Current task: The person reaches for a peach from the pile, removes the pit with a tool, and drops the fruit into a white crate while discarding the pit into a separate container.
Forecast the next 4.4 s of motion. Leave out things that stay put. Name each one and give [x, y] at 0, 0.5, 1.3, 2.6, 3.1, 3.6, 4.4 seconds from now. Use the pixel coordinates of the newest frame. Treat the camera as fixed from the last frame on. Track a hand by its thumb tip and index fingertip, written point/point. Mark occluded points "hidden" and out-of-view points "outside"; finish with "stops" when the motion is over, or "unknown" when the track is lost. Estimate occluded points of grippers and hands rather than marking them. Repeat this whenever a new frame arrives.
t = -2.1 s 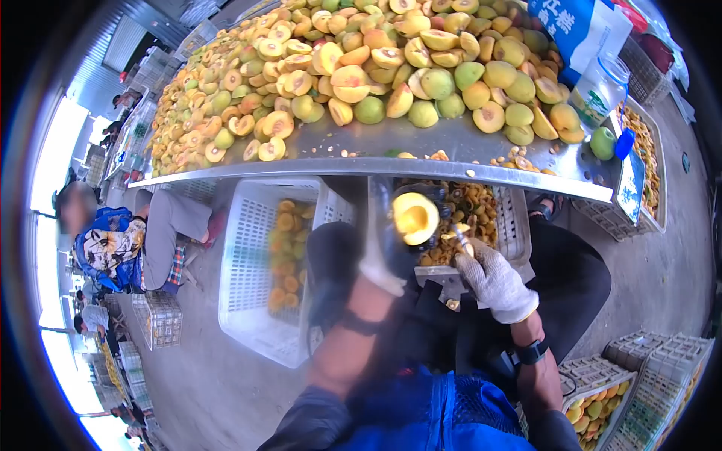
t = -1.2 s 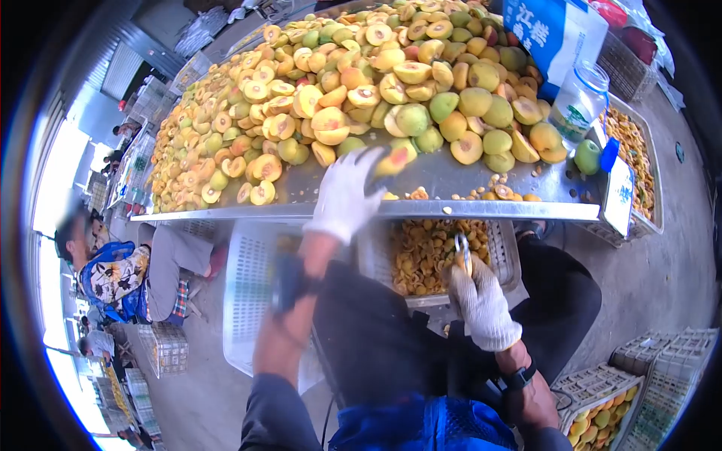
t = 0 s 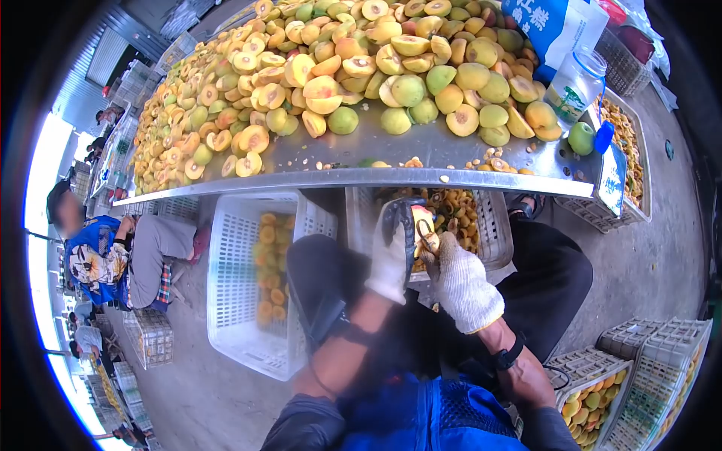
metal pitting tool: [428, 236] [428, 256] [430, 257] [440, 240] [448, 241] [455, 240] [436, 242]
red-blushed peach half: [422, 223] [430, 239] [438, 237] hidden hidden hidden hidden
green peach half: [343, 121] [343, 121] [343, 121] [343, 121] [351, 128] [372, 190] [410, 236]
left hand: [408, 220]/[413, 208] [425, 228]/[431, 216] [436, 226]/[437, 212] [309, 156]/[294, 134] [354, 140]/[343, 111] [344, 183]/[363, 168] [398, 227]/[415, 211]
right hand: [427, 256]/[439, 253] [423, 282]/[415, 278] [421, 278]/[428, 273] [442, 256]/[454, 250] [452, 261]/[458, 249] [461, 269]/[461, 254] [431, 263]/[438, 248]

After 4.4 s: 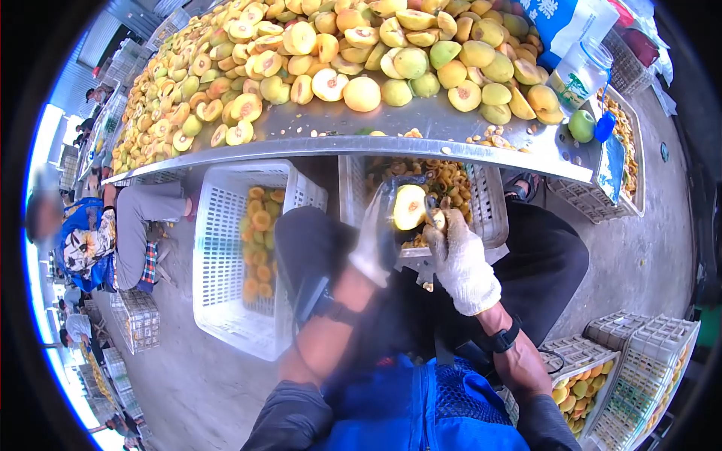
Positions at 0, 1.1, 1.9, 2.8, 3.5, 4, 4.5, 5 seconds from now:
metal pitting tool: [435, 215] [423, 221] [429, 228] [440, 228] [422, 227] [420, 230] [415, 228] [415, 222]
green peach half: [408, 207] [418, 206] [412, 196] [419, 194] [408, 194] [411, 194] [415, 198] [419, 201]
left hand: [398, 197]/[414, 182] [409, 198]/[411, 184] [421, 197]/[412, 184] [434, 203]/[428, 186] [428, 204]/[429, 191] [428, 208]/[428, 189] [420, 202]/[421, 178] [418, 194]/[422, 185]
right hand: [430, 237]/[438, 222] [420, 237]/[425, 232] [415, 243]/[417, 229] [426, 241]/[430, 227] [412, 244]/[414, 249] [402, 237]/[407, 246] [409, 269]/[403, 242] [408, 240]/[410, 245]

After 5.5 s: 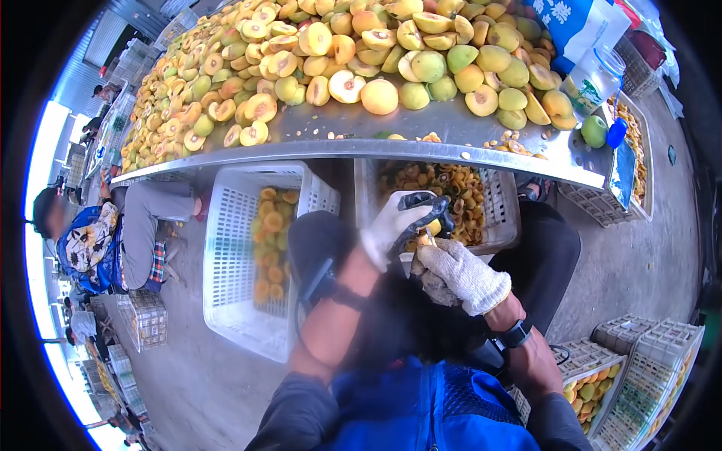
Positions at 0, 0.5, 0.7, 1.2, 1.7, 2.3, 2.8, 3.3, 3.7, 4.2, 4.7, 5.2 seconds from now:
metal pitting tool: [424, 238] [427, 237] [434, 241] [454, 229] [462, 227] [466, 247] [472, 200] [441, 207] [440, 217] [437, 229] [440, 236] [465, 217]
green peach half: [432, 227] [433, 216] [443, 225] [397, 209] hidden hidden hidden hidden hidden hidden hidden hidden
orange peach half: [380, 97] [380, 97] [380, 97] [380, 97] [380, 97] [378, 101] [385, 135] [425, 197] [427, 204] [442, 208] [432, 199] [262, 186]
left hand: [436, 213]/[441, 200] [432, 194]/[438, 198] [451, 213]/[450, 209] [372, 184]/[385, 175] [338, 131]/[316, 105] [390, 112]/[376, 77] [375, 119]/[401, 106] [424, 200]/[414, 179] [416, 208]/[424, 177] [436, 202]/[448, 189] [429, 190]/[430, 170] [274, 178]/[246, 157]
right hand: [420, 251]/[419, 272] [421, 247]/[424, 258] [426, 256]/[422, 271] [446, 252]/[442, 246] [469, 253]/[469, 234] [466, 262]/[472, 250] [465, 222]/[472, 202] [440, 224]/[454, 218] [435, 233]/[439, 228] [438, 264]/[432, 265] [447, 240]/[437, 264] [464, 233]/[475, 230]

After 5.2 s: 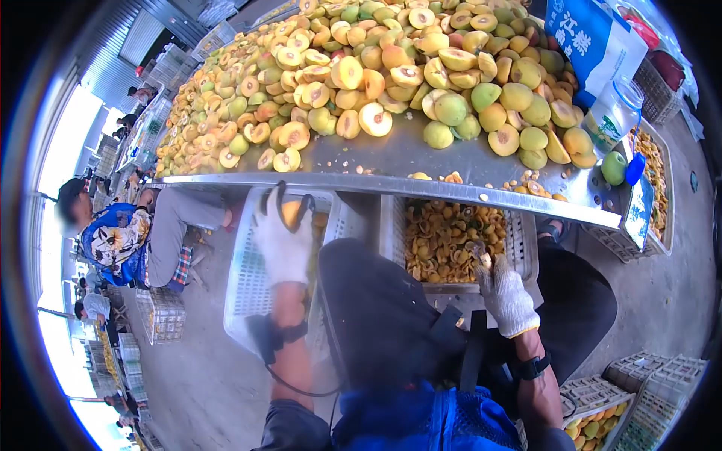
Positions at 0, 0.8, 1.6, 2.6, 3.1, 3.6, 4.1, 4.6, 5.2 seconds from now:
metal pitting tool: [482, 255] [478, 248] [454, 248] [462, 260] [459, 261] [485, 259] [479, 258] [476, 252] [441, 249]
pale peach half with red center: [375, 120] [406, 169] [450, 230] [468, 243] [466, 246] [429, 232] hidden hidden hidden
yellow peach half: [349, 124] [349, 124] [349, 124] [349, 124] [349, 124] [349, 124] [349, 124] [367, 123] [430, 239]
left hand: [304, 208]/[279, 186] [417, 183]/[399, 138] [435, 221]/[443, 210] [465, 237]/[469, 220] [461, 234]/[475, 225] [384, 209]/[425, 192] [303, 169]/[284, 150] [379, 136]/[358, 112] [413, 228]/[425, 217]
right hand: [479, 271]/[490, 268] [469, 269]/[475, 257] [447, 265]/[450, 263] [455, 289]/[449, 293] [460, 275]/[455, 302] [483, 276]/[478, 291] [477, 274]/[481, 277] [470, 269]/[471, 270] [442, 270]/[451, 266]

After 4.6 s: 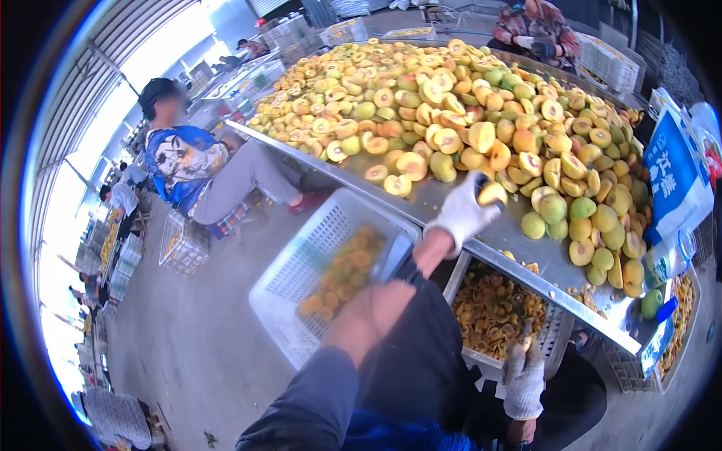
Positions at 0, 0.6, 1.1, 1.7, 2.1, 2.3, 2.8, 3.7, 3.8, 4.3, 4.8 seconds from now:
metal pitting tool: [527, 335] [508, 323] [498, 334] [500, 334] [503, 340] [509, 348] [524, 337] [545, 328] [540, 330] [526, 325] [522, 326]
yellow peach half: [492, 194] [502, 312] [501, 320] [505, 321] [517, 334] [503, 316] hidden hidden hidden hidden hidden
yellow-green peach half: [534, 225] [534, 225] [534, 225] [534, 225] [534, 225] [534, 225] [534, 225] [524, 306] [525, 309] stops
left hand: [498, 210]/[487, 180] [495, 298]/[504, 292] [503, 296]/[500, 300] [504, 302]/[504, 294] [521, 325]/[528, 316] [506, 306]/[511, 293] [474, 216]/[470, 192] [528, 295]/[537, 282] [527, 304]/[539, 285] [524, 308]/[533, 294] [533, 322]/[532, 296]
right hand: [517, 347]/[515, 348] [502, 340]/[508, 339] [491, 344]/[493, 345] [497, 345]/[481, 358] [500, 352]/[483, 370] [513, 359]/[495, 374] [519, 348]/[518, 352] [534, 345]/[541, 337] [522, 352]/[534, 339] [515, 342]/[520, 338] [510, 336]/[512, 336]

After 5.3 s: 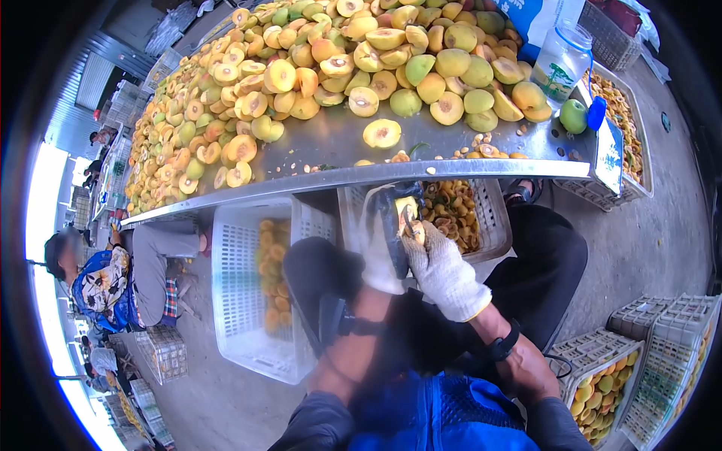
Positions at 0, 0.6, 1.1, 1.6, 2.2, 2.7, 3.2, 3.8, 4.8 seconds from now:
metal pitting tool: [412, 225] [412, 235] [415, 247] [410, 243] [444, 230] [450, 214] [412, 217] [406, 231] [426, 248]
yellow-green peach half: [406, 213] [411, 219] [416, 235] [412, 217] hidden hidden hidden hidden hidden
pale yellow peach half: [381, 134] [381, 134] [381, 134] [381, 134] [381, 134] [373, 144] [400, 212] [398, 225] [355, 227]
left hand: [415, 223]/[397, 196] [403, 209]/[406, 193] [413, 237]/[416, 207] [383, 194]/[406, 188] [290, 174]/[276, 151] [389, 154]/[373, 115] [402, 204]/[392, 178] [385, 191]/[396, 181] [314, 188]/[367, 169]
right hand: [409, 242]/[415, 236] [407, 249]/[412, 250] [409, 263]/[408, 286] [408, 266]/[407, 262] [443, 247]/[450, 241] [443, 239]/[443, 229] [407, 242]/[418, 238] [404, 251]/[410, 243] [430, 261]/[428, 289]

